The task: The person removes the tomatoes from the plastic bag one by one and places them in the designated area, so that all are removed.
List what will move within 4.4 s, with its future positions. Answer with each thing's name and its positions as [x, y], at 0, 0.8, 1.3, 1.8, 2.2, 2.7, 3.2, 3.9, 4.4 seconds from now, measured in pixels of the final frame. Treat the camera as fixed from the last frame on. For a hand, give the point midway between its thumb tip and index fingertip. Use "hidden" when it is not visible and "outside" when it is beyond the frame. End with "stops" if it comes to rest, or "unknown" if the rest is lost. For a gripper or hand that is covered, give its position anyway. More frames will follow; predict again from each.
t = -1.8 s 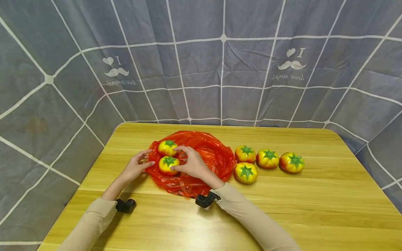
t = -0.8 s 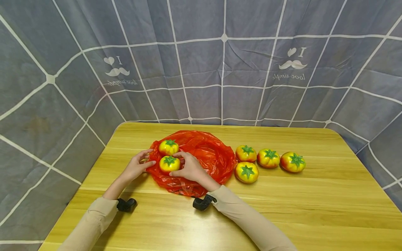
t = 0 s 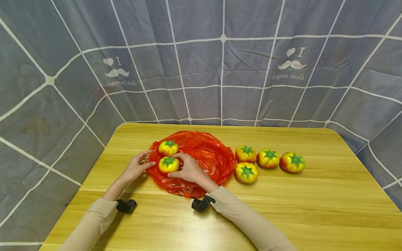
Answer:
yellow-red tomato with green top: [168, 165] [172, 164] [173, 165] [179, 163] [185, 162] [193, 159] [208, 157] [232, 155] [246, 156]
right hand: [167, 166] [170, 166] [172, 167] [178, 165] [184, 164] [193, 161] [207, 160] [232, 158] [247, 159]

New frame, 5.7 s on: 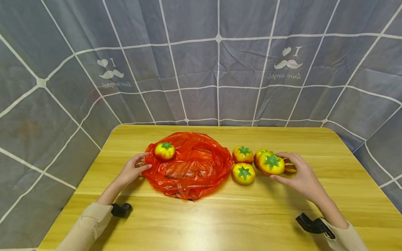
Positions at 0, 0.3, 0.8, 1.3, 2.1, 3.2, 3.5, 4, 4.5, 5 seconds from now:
yellow-red tomato with green top: [271, 164] [271, 169] [270, 175] [268, 178] stops
right hand: [272, 166] [272, 172] [271, 178] [269, 180] [270, 180] [272, 176] [267, 171] [247, 163] [229, 156] [214, 149]

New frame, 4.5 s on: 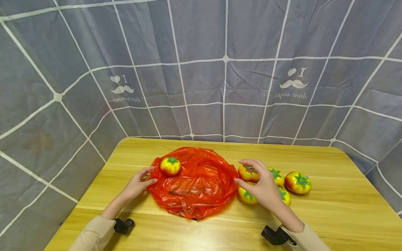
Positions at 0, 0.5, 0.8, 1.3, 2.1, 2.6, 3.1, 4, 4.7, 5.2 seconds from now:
right hand: [235, 172] [220, 164] [212, 160] [199, 155] [182, 154] [174, 158] [171, 161] [169, 164] stops

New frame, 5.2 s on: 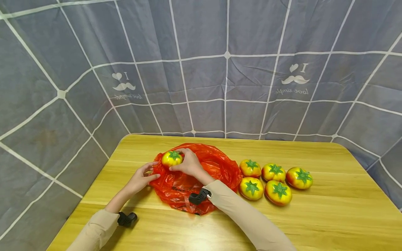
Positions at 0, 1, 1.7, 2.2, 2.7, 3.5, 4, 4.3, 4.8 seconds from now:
yellow-red tomato with green top: [171, 159] [176, 157] [188, 160] [200, 160] [214, 161] [240, 161] [257, 163] [269, 165] [288, 171]
right hand: [170, 160] [174, 158] [186, 161] [197, 162] [212, 162] [239, 163] [257, 164] [270, 166] [288, 172]

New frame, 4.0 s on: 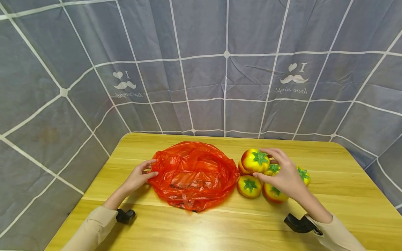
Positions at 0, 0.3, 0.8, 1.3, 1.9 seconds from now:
yellow-red tomato with green top: [255, 161] [267, 163] [285, 169] [301, 175] [306, 188]
right hand: [255, 162] [268, 164] [285, 170] [301, 177] [306, 189]

